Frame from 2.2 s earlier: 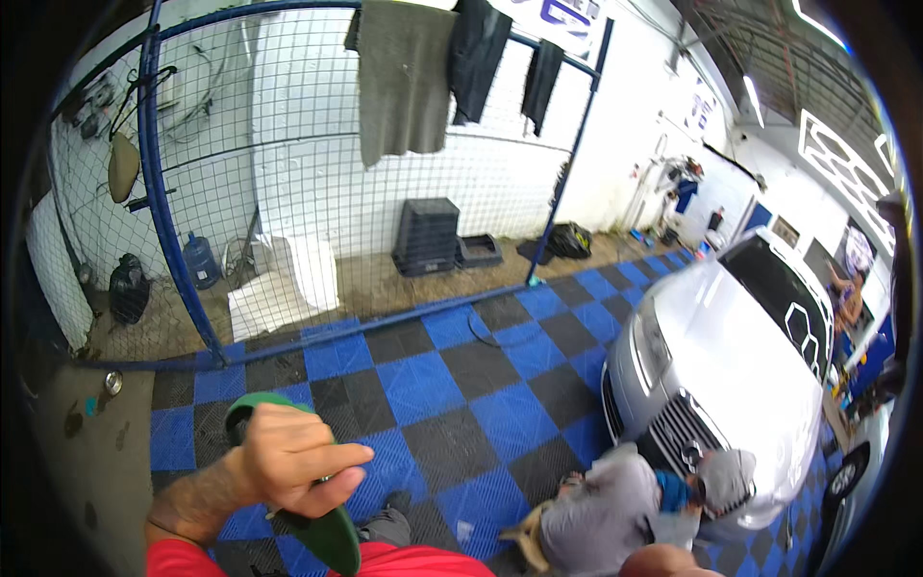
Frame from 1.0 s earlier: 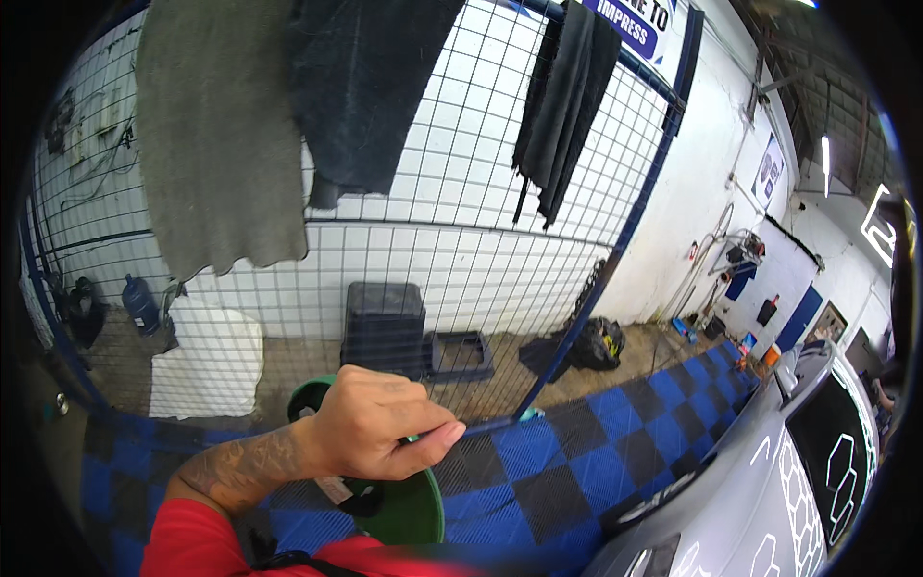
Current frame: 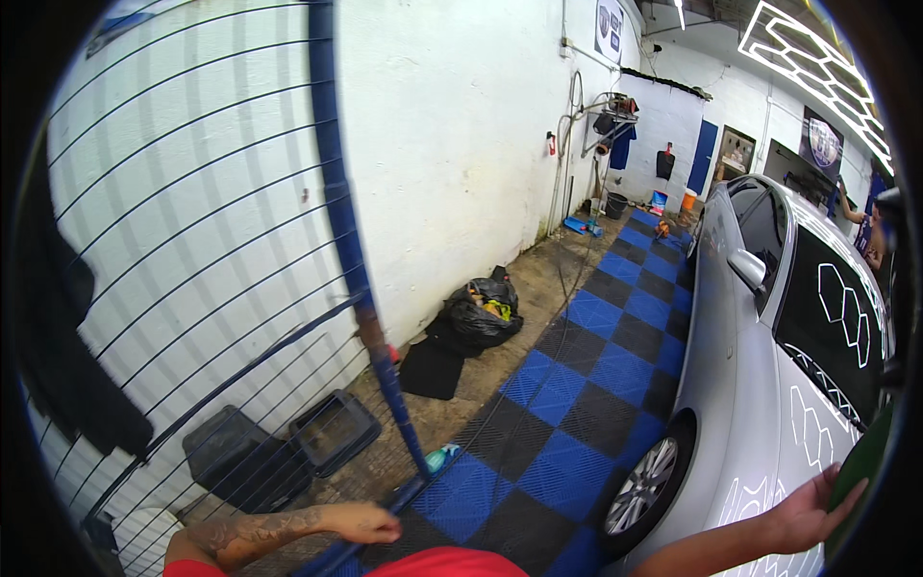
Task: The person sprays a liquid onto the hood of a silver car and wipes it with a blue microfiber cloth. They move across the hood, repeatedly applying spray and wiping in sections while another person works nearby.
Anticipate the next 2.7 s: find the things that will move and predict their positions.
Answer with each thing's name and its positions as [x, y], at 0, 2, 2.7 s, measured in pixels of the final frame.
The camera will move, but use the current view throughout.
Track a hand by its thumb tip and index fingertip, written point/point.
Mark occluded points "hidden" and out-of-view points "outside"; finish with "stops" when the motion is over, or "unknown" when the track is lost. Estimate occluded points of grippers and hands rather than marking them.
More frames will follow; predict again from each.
green baseball cap: hidden [705, 155] [610, 134]
left hand: [397, 552]/[394, 550] [674, 163]/[674, 165] [631, 153]/[632, 152]

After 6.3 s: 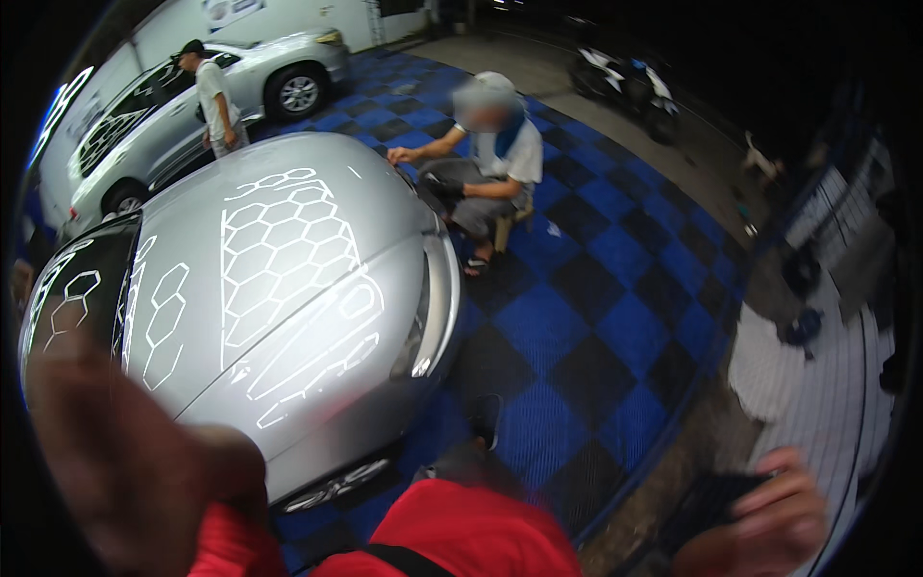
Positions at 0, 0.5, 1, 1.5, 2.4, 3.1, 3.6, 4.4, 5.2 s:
small blue bottle: hidden [492, 91] [492, 91] [492, 91] [492, 91] [511, 80] [550, 64] [644, 94] [660, 131]
blue microfiber applicator pad: hidden hidden hidden hidden [499, 106] [510, 75] [540, 57] [630, 92] [623, 121]
left hand: [173, 564]/[210, 497] [600, 235]/[592, 232] [563, 239]/[556, 250] [577, 162]/[569, 169] [495, 109]/[485, 111] [514, 80]/[510, 81] [545, 62]/[546, 64] [635, 95]/[643, 98] [647, 134]/[656, 135]
right hand: [734, 542]/[776, 442] [682, 158]/[677, 148] [707, 104]/[710, 104] [656, 60]/[656, 59] [515, 105]/[509, 104] [515, 76]/[509, 75] [544, 60]/[535, 58] [626, 89]/[629, 101] [626, 125]/[622, 128]

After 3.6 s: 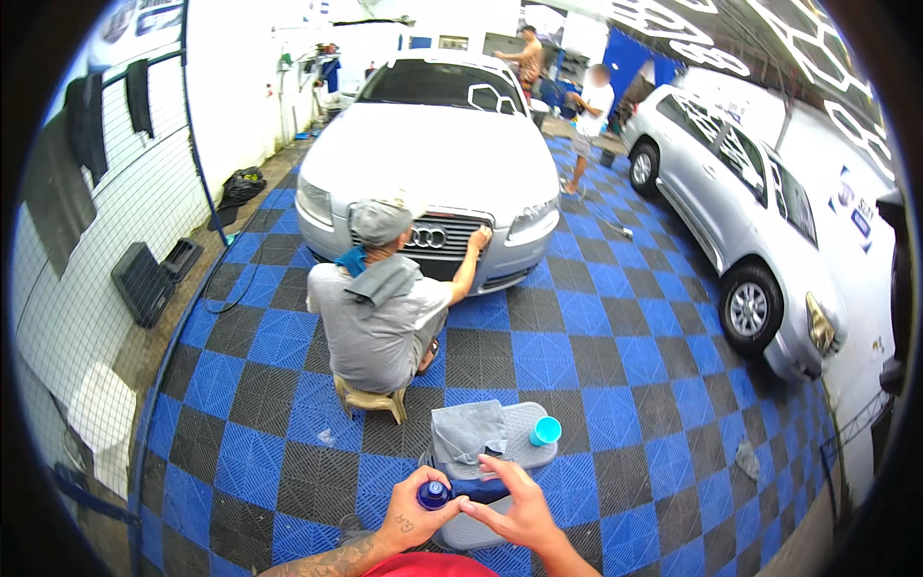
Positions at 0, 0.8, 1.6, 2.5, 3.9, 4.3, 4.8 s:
small blue bottle: [434, 495] [139, 435] [162, 249] [216, 154] [300, 101] [317, 91] [336, 94]
blue microfiber applicator pad: [482, 489] [164, 415] [202, 221] [228, 150] [303, 107] [317, 99] [330, 98]
left hand: [465, 500]/[445, 488] [157, 430]/[145, 427] [177, 249]/[169, 247] [224, 156]/[222, 154] [304, 98]/[303, 100] [321, 91]/[320, 90] [341, 92]/[340, 94]
right hand: [473, 502]/[485, 464] [172, 442]/[173, 408] [200, 224]/[207, 209] [223, 157]/[225, 154] [306, 106]/[306, 108] [320, 98]/[320, 101] [331, 99]/[332, 102]

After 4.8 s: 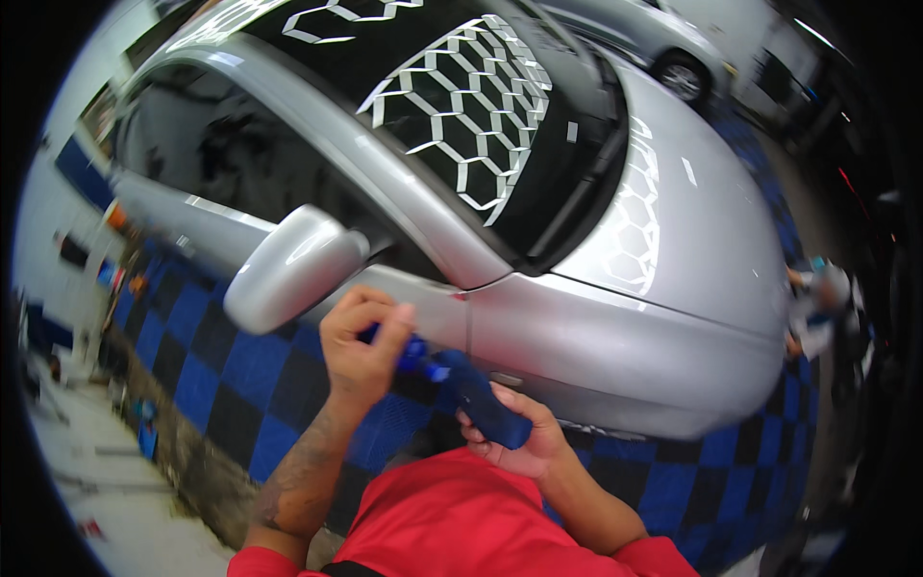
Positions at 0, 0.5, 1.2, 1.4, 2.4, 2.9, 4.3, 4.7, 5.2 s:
small blue bottle: [410, 352] [497, 276] [545, 236] [529, 237] [534, 258] [554, 268] [557, 266] [549, 260] [538, 257]
blue microfiber applicator pad: [480, 400] [635, 301] [656, 282] [711, 309] [742, 214] [651, 128] [648, 213] [660, 215] [659, 247]
left hand: [406, 314]/[406, 327] [511, 285]/[506, 268] [564, 247]/[554, 229] [549, 242]/[537, 223] [555, 261]/[518, 244] [575, 273]/[540, 252] [577, 271]/[551, 248] [564, 260]/[544, 239] [554, 259]/[535, 240]
right hand: [504, 386]/[472, 385] [629, 306]/[630, 303] [654, 300]/[663, 287] [709, 319]/[714, 313] [738, 215]/[740, 217] [656, 139]/[652, 132] [665, 233]/[655, 216] [675, 232]/[667, 220] [677, 261]/[670, 251]

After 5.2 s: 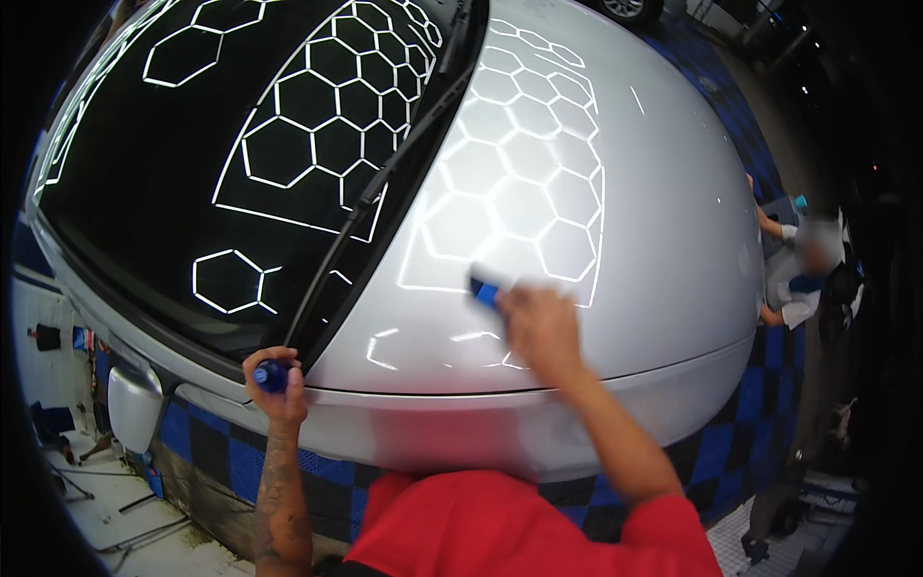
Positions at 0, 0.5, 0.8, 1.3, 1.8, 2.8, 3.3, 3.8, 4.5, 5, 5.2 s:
small blue bottle: [271, 375] [267, 371] [257, 375] [252, 372] [252, 373] [240, 359] [254, 366] [271, 376] [277, 366] [276, 364] [271, 360]
blue microfiber applicator pad: [487, 291] [574, 140] [513, 356] [604, 183] [629, 185] [653, 221] [675, 193] [464, 92] [458, 131] [663, 211] [471, 163]
left hand: [293, 370]/[271, 351] [287, 368]/[265, 348] [277, 370]/[254, 348] [270, 368]/[249, 346] [266, 367]/[244, 344] [256, 351]/[240, 332] [269, 364]/[251, 341] [288, 373]/[267, 353] [300, 364]/[280, 343] [297, 361]/[277, 339] [292, 358]/[272, 335]
right hand: [520, 307]/[507, 292] [587, 156]/[578, 146] [546, 357]/[535, 336] [623, 205]/[611, 196] [649, 208]/[635, 195] [673, 241]/[662, 229] [684, 213]/[682, 202] [474, 110]/[487, 110] [474, 151]/[481, 150] [654, 217]/[656, 220] [479, 187]/[483, 190]

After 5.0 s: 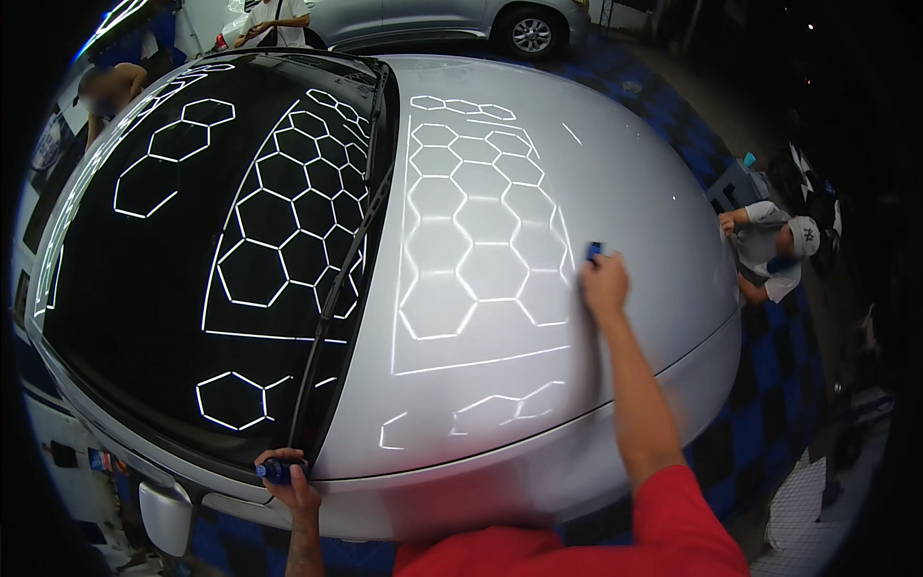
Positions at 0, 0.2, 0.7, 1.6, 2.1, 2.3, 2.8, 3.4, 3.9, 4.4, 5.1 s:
small blue bottle: [277, 470] [272, 468] [274, 468] [289, 465] [287, 465] [282, 458] [326, 528] [401, 540] [529, 411] [527, 379] [232, 501]
blue microfiber applicator pad: [594, 255] [399, 274] [613, 284] [409, 381] [628, 364] [426, 398] [606, 360] [600, 205] [570, 396] [566, 406] [433, 124]
left hand: [293, 466]/[274, 450] [288, 464]/[270, 448] [291, 464]/[273, 446] [310, 467]/[296, 450] [308, 469]/[294, 449] [301, 461]/[291, 442] [336, 525]/[323, 509] [425, 537]/[397, 520] [520, 426]/[540, 393] [513, 392]/[549, 368] [236, 489]/[219, 484]
right hand: [587, 265]/[591, 265] [411, 293]/[416, 294] [602, 296]/[608, 296] [424, 401]/[430, 401] [618, 376]/[619, 379] [453, 415]/[453, 410] [621, 378]/[615, 360] [604, 210]/[604, 200] [589, 386]/[563, 395] [577, 392]/[546, 399] [431, 125]/[440, 127]

